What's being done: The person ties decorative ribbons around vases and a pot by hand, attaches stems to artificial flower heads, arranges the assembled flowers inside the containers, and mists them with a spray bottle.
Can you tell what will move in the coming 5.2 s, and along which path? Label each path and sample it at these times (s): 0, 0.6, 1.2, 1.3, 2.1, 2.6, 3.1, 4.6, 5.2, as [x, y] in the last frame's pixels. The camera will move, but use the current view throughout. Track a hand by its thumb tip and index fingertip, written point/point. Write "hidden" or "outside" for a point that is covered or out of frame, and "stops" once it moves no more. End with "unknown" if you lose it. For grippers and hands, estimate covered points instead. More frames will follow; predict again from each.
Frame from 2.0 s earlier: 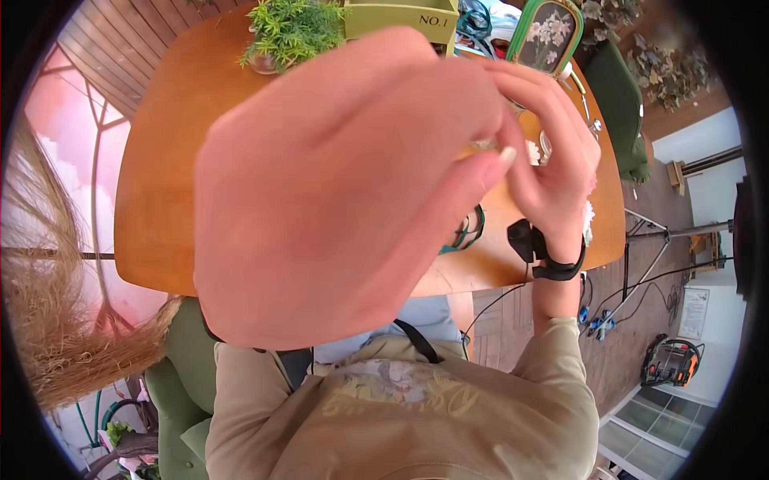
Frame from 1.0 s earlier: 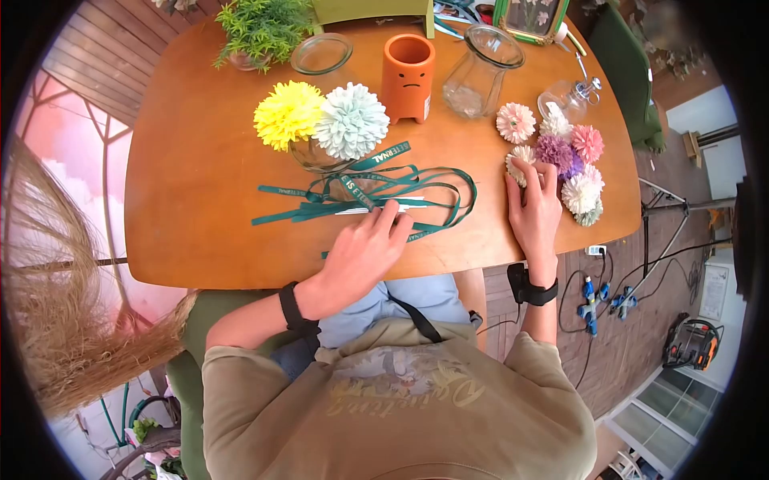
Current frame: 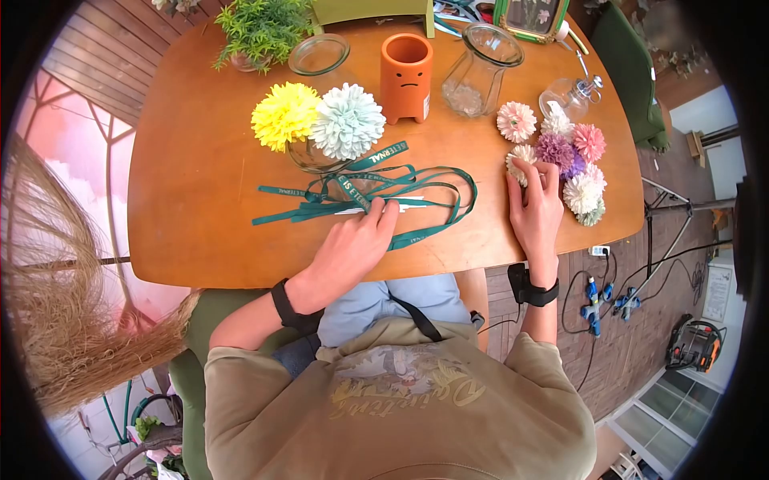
cream flower head: [519, 162] [522, 162] [542, 171] [545, 171] outside outside outside [298, 147] [298, 147]
white stem stick: hidden hidden hidden hidden [390, 116] [395, 19] [401, 20] hidden hidden
left hand: [368, 232]/[385, 203] [376, 226]/[385, 212] [397, 291]/[410, 285] [399, 289]/[414, 290] [406, 94]/[440, 61] [339, 42]/[375, 20] [349, 39]/[381, 16] [150, 31]/[170, 16] [294, 196]/[227, 145]
right hand: [511, 177]/[517, 162] [513, 176]/[526, 170] [540, 188]/[542, 168] [534, 187]/[546, 171] [512, 39]/outside outside outside [361, 105]/[292, 83] [461, 14]/outside

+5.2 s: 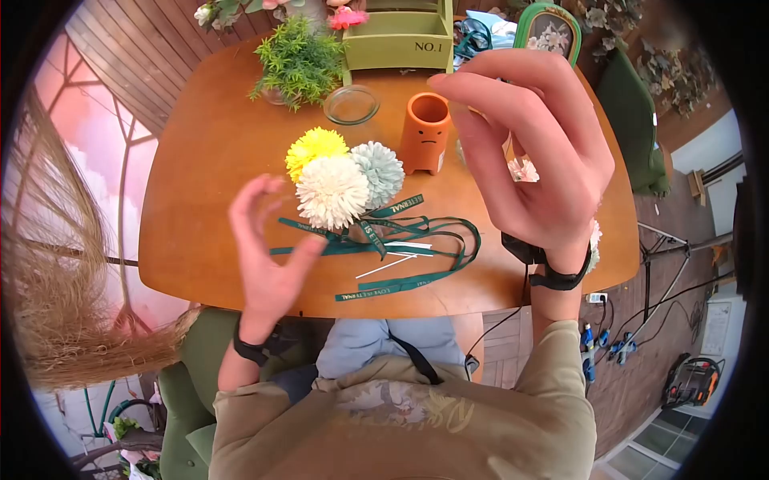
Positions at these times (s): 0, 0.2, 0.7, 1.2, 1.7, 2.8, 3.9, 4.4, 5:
cream flower head: [332, 192] [332, 192] [278, 191] [245, 143] stops
glass vase with bow and yellow and blue flowers: [356, 222] [348, 230] [311, 212] [290, 160] stops
round clear glass vase: [352, 116] [352, 116] [352, 116] [349, 131] [363, 171] [367, 165] stops
teal printed ribbon: [348, 247] [348, 247] [348, 247] [348, 247] [348, 247] [434, 190] [369, 89] [360, 108] [407, 175]
left hand: [322, 234]/[265, 179] [366, 243]/[339, 192] [324, 220]/[309, 186] [294, 164]/[286, 143] [268, 199]/[254, 187] [372, 261]/[366, 209] [281, 157]/[293, 146] [297, 168]/[304, 130] [335, 223]/[345, 208]
right hand: [483, 101]/[451, 84] [468, 102]/[437, 87] [459, 96]/[430, 78] [363, 144]/[362, 125] [380, 184]/[376, 172] [475, 156]/[478, 147] [440, 118]/[441, 106] [437, 151]/[426, 128] [424, 205]/[412, 207]

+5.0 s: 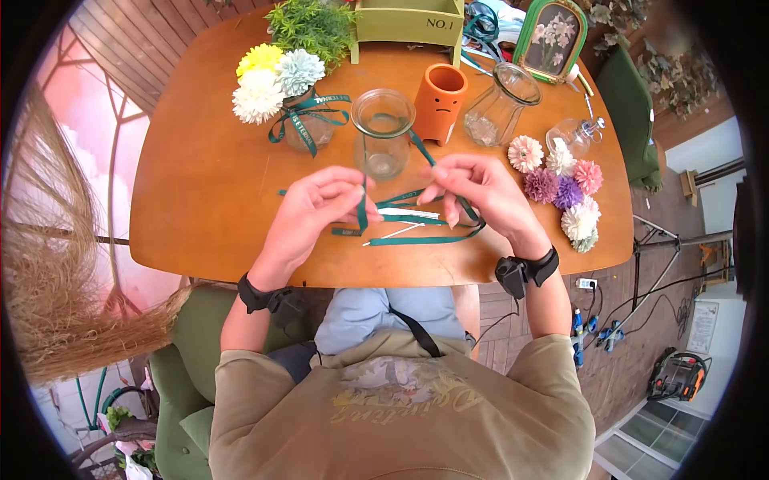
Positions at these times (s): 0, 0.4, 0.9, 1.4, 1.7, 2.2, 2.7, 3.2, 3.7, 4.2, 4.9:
teal printed ribbon: [417, 144] [391, 160] [394, 167] [393, 174] [391, 159] [384, 173] [379, 170] [383, 163] [377, 157] [379, 149] [380, 141]
left hand: [352, 184]/[360, 169] [396, 190]/[394, 186] [394, 195]/[393, 185] [386, 165]/[385, 173] [387, 155]/[386, 173] [370, 161]/[375, 174] [361, 160]/[372, 164] [376, 170]/[378, 162] [348, 167]/[341, 164] [319, 191]/[327, 137] [335, 139]/[328, 139]
right hand: [443, 168]/[428, 171] [404, 169]/[400, 175] [398, 181]/[401, 189] [403, 200]/[405, 181] [410, 202]/[397, 172] [395, 172]/[404, 164] [398, 180]/[394, 168] [397, 172]/[395, 167] [401, 160]/[403, 143] [408, 150]/[412, 141] [417, 145]/[419, 141]

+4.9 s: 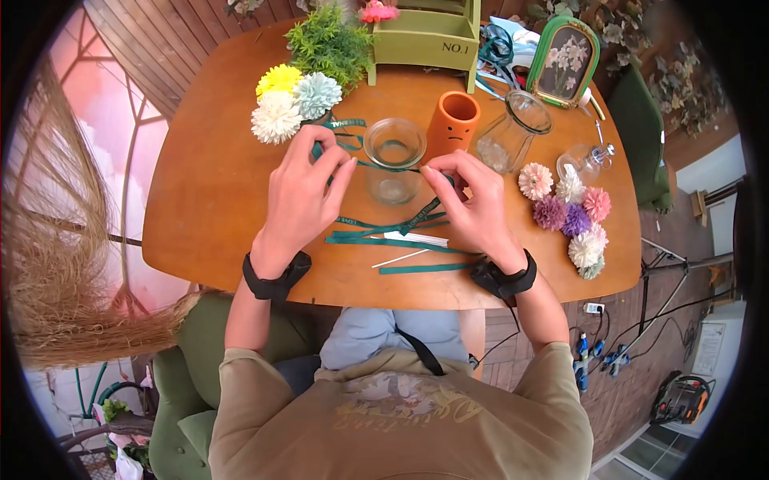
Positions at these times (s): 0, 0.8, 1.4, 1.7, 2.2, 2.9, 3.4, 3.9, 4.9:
teal printed ribbon: [392, 168] [395, 177] [393, 201] [393, 197] [397, 189] [396, 198] [396, 195] [399, 180] [393, 184]
left hand: [349, 164]/[342, 165] [377, 204]/[379, 205] [386, 212]/[377, 218] [383, 203]/[375, 207] [386, 195]/[391, 206] [389, 201]/[389, 210] [382, 201]/[384, 199] [351, 179]/[350, 181] [343, 176]/[342, 166]
right hand: [428, 174]/[430, 170] [421, 199]/[424, 193] [410, 201]/[403, 213] [402, 206]/[398, 214] [409, 229]/[398, 210] [404, 218]/[406, 205] [407, 209]/[406, 202] [442, 184]/[435, 175] [432, 191]/[430, 194]

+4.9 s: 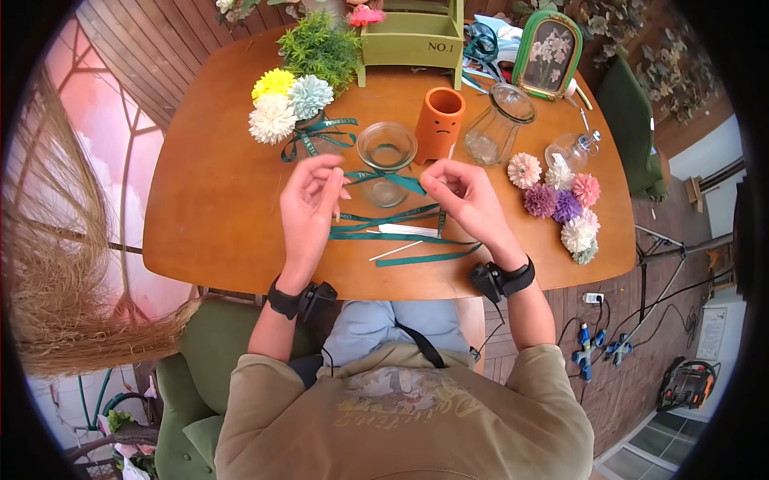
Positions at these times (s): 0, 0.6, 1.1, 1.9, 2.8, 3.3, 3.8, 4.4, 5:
teal printed ribbon: [384, 176] [385, 181] [387, 183] [385, 182] [385, 190] [381, 185] [386, 186] [383, 183] [427, 174]
left hand: [337, 171]/[336, 161] [385, 211]/[379, 202] [382, 215]/[381, 198] [379, 197]/[386, 203] [388, 191]/[391, 193] [384, 192]/[387, 192] [387, 200]/[391, 196] [355, 188]/[351, 191] [397, 249]/[396, 238]
right hand: [422, 181]/[421, 185] [395, 203]/[394, 212] [393, 202]/[393, 203] [404, 210]/[398, 196] [403, 194]/[407, 186] [402, 201]/[401, 189] [402, 197]/[400, 190] [421, 179]/[421, 171] [535, 197]/[542, 186]

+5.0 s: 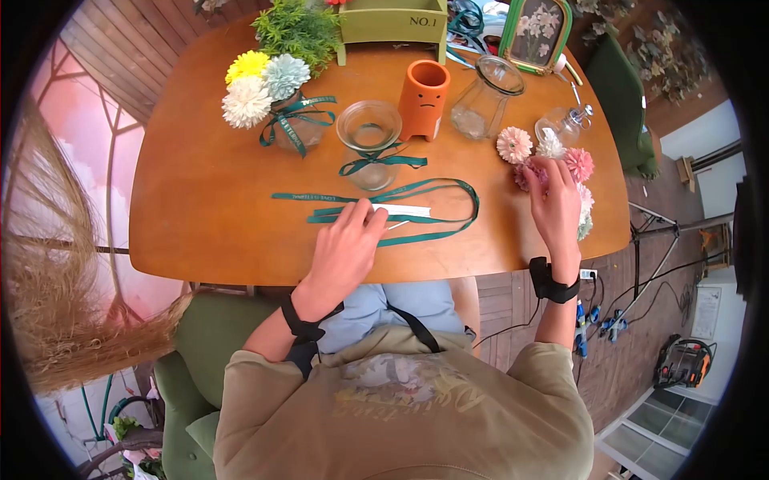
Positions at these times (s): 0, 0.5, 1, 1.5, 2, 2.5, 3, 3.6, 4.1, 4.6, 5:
mauve flower head: [530, 175] [537, 179] [525, 138] outside outside outside [477, 4] [481, 9] [481, 7] [458, 15] [468, 3]
white stem stick: [394, 226] [388, 223] [372, 168] [420, 63] [424, 39] [423, 36] [430, 44] [433, 48] [431, 42] [414, 40] [401, 38]
left hand: [384, 230]/[383, 219] [365, 239]/[370, 227] [349, 197]/[352, 190] [428, 60]/[439, 49] [392, 59]/[415, 39] [388, 67]/[410, 32] [391, 66]/[412, 30] [392, 69]/[414, 44] [390, 67]/[412, 38] [397, 70]/[410, 51] [356, 26]/[348, 4]
right hand: [527, 171]/[534, 160] [532, 175]/[540, 167] [506, 150]/[529, 127] [471, 21]/outside [490, 7]/outside [496, 9]/outside [505, 16]/outside [498, 23]/outside [507, 23]/outside [461, 43]/outside [458, 29]/outside

